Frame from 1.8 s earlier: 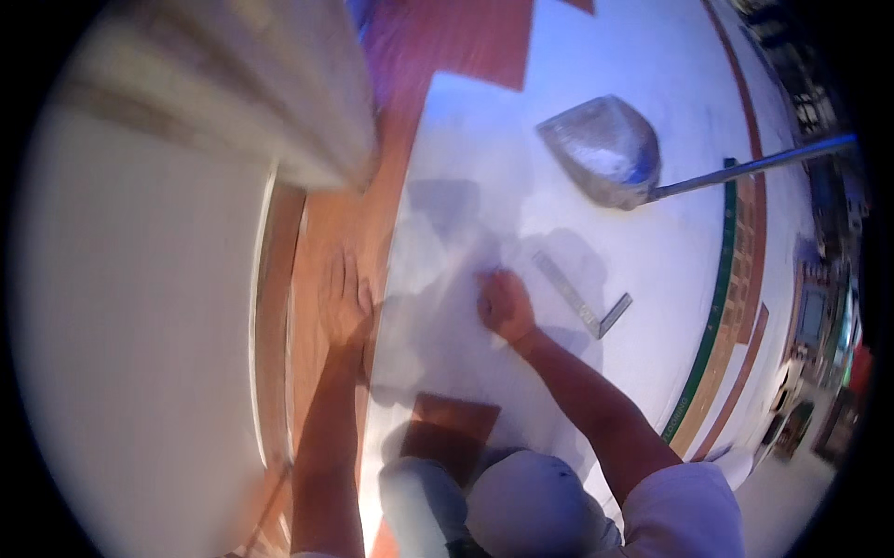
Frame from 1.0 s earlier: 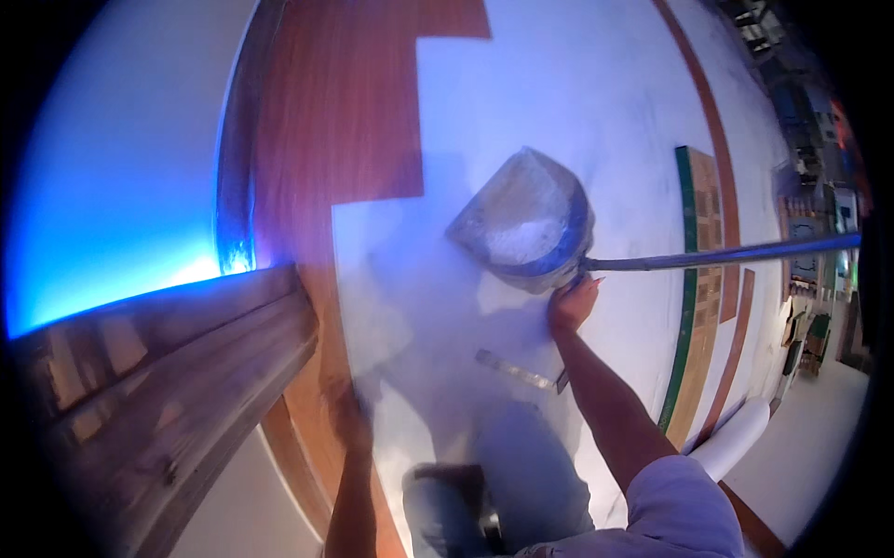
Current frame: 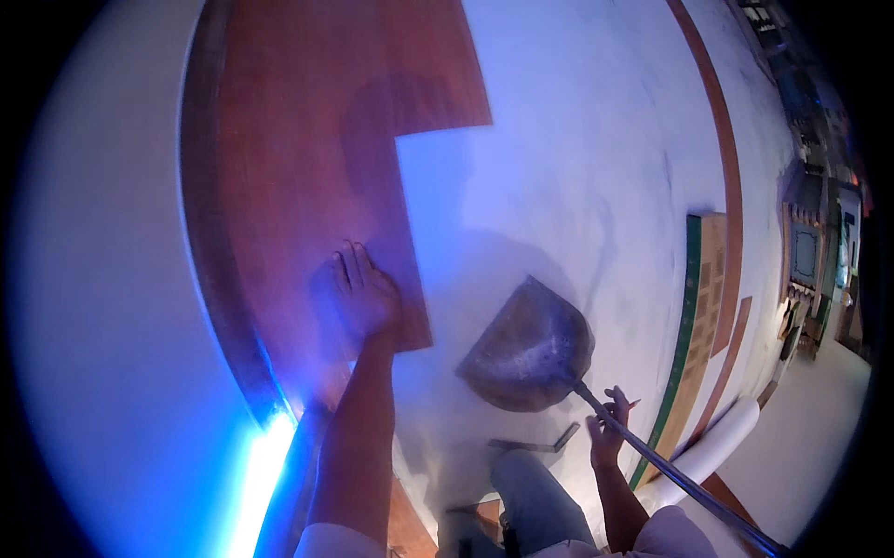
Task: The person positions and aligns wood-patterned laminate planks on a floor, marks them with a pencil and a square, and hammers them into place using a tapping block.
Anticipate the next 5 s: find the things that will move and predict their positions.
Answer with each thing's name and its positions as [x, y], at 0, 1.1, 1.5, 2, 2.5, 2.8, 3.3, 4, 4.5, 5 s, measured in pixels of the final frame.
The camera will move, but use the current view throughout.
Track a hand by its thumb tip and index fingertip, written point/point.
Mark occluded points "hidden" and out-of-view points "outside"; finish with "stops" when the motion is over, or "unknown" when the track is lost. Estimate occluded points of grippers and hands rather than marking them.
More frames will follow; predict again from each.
long-handled metal dustpan: [531, 349] [331, 25] [293, 39] stops
red pencil: [633, 405] outside [312, 5] [547, 102] hidden hidden hidden outside outside outside
left hand: [375, 270]/[358, 243] [385, 280]/[363, 252] [382, 283]/[360, 258] [381, 290]/[361, 265] [380, 281]/[345, 268] [406, 20]/[387, 3] outside outside outside outside
right hand: [593, 416]/[608, 394] outside/[362, 18] [262, 36]/[288, 36] [529, 106]/[539, 98] [511, 119]/[520, 111] [510, 124]/[519, 113] [517, 139]/[521, 124] outside outside outside

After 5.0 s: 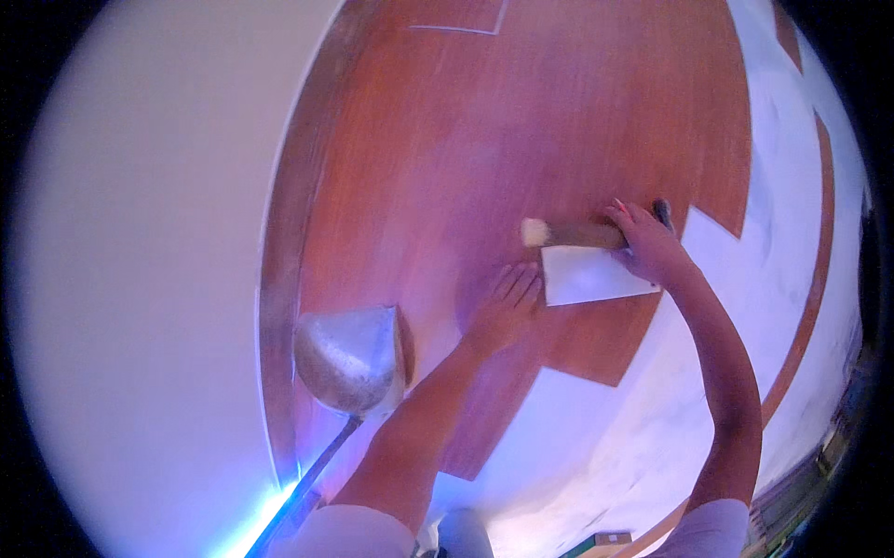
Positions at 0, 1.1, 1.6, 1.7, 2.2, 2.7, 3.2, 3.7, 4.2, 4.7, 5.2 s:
claw hammer: [601, 234] [523, 502] [530, 485] [538, 479] [537, 473] [550, 462] [472, 534] outside [381, 557] outside outside
white rectangular tapping block: [598, 273] [530, 481] [536, 465] [544, 459] [524, 461] [500, 494] [473, 528] outside [375, 550] [371, 553] [350, 539]
red pencil: [622, 208] hidden hidden hidden hidden hidden hidden hidden [374, 547] [377, 551] [409, 545]
left hand: [530, 307]/[540, 279] [527, 319]/[532, 301] [382, 486]/[383, 476] [374, 500]/[374, 492] outside outside [387, 552]/[381, 548] [367, 536]/[358, 533] [361, 542]/[359, 536] [370, 540]/[366, 538] [361, 535]/[355, 535]
right hand: [616, 264]/[612, 205] [507, 504]/[546, 494] [515, 472]/[555, 463] [520, 465]/[559, 455] [537, 453]/[566, 448] [550, 440]/[581, 428] [487, 518]/[514, 505] outside/[408, 555] [399, 543]/[376, 535] [397, 544]/[380, 539] [427, 539]/[418, 535]

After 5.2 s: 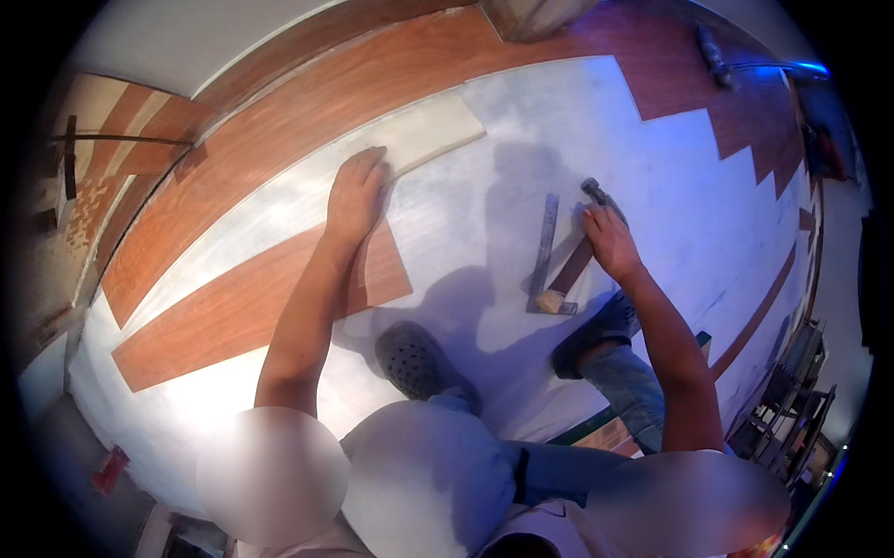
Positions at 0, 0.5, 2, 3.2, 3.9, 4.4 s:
claw hammer: [580, 254] [567, 277] [511, 185] [497, 180] [493, 179] [488, 183]
white rectangular tapping block: [423, 135] [424, 131] [421, 141] hidden [418, 140] [397, 151]
red pencil: [590, 215] hidden [602, 254] stops
left hand: [385, 180]/[385, 164] [401, 173]/[390, 121] [382, 132]/[369, 98] unknown
right hand: [592, 232]/[585, 215] [603, 262]/[616, 243] [493, 212]/[492, 190] [482, 204]/[484, 186] stops

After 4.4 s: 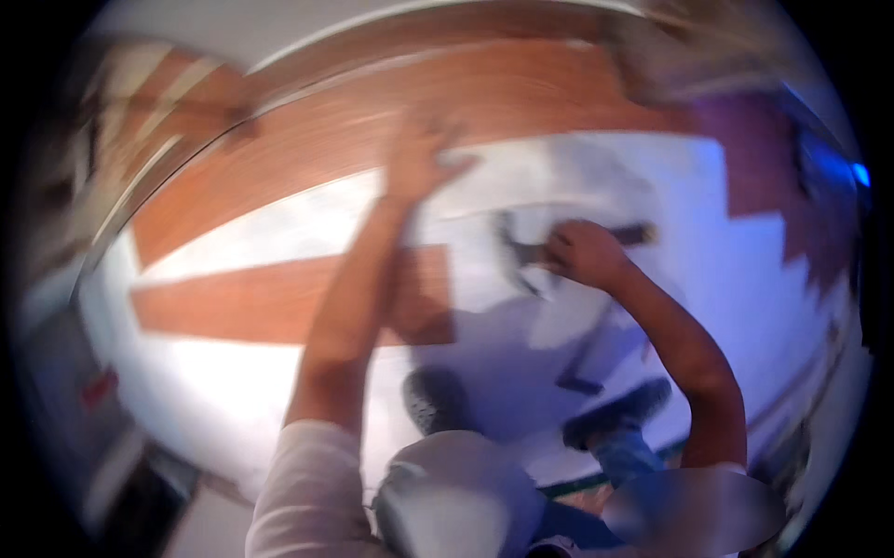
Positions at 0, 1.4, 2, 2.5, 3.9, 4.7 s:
claw hammer: [566, 248] [562, 285] [567, 279] [567, 279] [567, 279] [559, 297]
white rectangular tapping block: [482, 181] [376, 195] [384, 188] stops
wood-patterned laminate plank: [291, 300] [291, 300] [279, 293] [259, 329] [264, 372] [263, 379]
left hand: [472, 160]/[464, 124] [334, 236]/[319, 199] [268, 326]/[270, 327] [246, 356]/[244, 342] [237, 365]/[244, 371] [364, 231]/[349, 170]
right hand: [549, 269]/[557, 251] [549, 286]/[558, 264] [457, 303]/[467, 288] [453, 319]/[460, 321] [474, 307]/[483, 301] [542, 297]/[549, 278]

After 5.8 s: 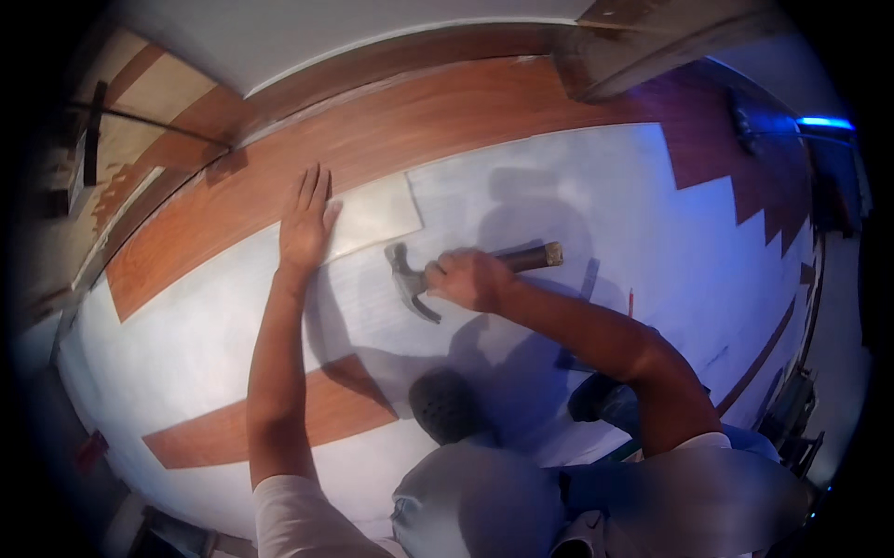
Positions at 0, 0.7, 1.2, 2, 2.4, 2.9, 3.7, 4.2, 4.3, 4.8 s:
claw hammer: [468, 271] [556, 274] [558, 240] [553, 248] [552, 235] [548, 242] [504, 277] [492, 260] [495, 264] [533, 257]
white rectangular tapping block: [366, 216] [466, 189] [465, 189] [468, 188] [467, 187] [465, 186] [393, 213] [392, 213] [396, 209] [434, 200]
left hand: [342, 210]/[331, 172] [440, 227]/[445, 178] [440, 226]/[445, 178] [441, 226]/[448, 178] [440, 225]/[447, 178] [440, 227]/[448, 176] [378, 252]/[380, 200] [377, 252]/[378, 199] [378, 251]/[379, 198] [406, 239]/[411, 192]
right hand: [438, 293]/[445, 275] [527, 294]/[532, 274] [531, 264]/[532, 249] [531, 269]/[535, 254] [530, 262]/[533, 249] [526, 266]/[526, 248] [481, 297]/[484, 276] [467, 285]/[474, 265] [468, 285]/[476, 266] [499, 277]/[507, 258]

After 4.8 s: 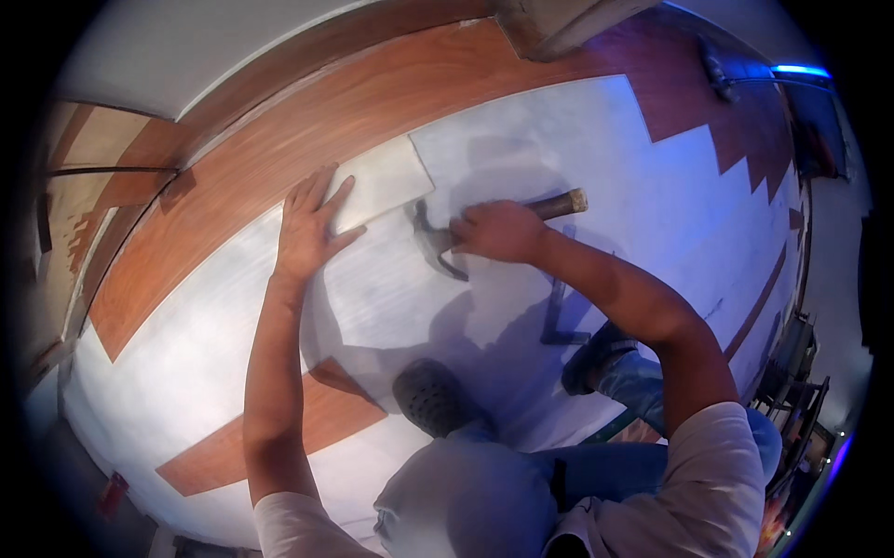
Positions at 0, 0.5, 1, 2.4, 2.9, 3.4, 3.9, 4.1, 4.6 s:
claw hammer: [493, 226] [484, 223] [482, 241] [459, 266] stops
white rectangular tapping block: [377, 184] [376, 182] [375, 183] [343, 215] stops
left hand: [357, 230]/[352, 180] [354, 228]/[352, 178] [357, 228]/[353, 177] [261, 141]/[245, 123] [258, 138]/[236, 122] [254, 138]/[242, 126] [236, 143]/[209, 147] [241, 141]/[209, 145] [267, 214]/[231, 188]
right hand: [460, 252]/[467, 231] [457, 251]/[461, 231] [458, 270]/[459, 251] [299, 116]/[294, 87] [303, 113]/[305, 81] [323, 112]/[321, 79] [345, 152]/[339, 112] [346, 153]/[340, 113] [366, 158]/[338, 116]

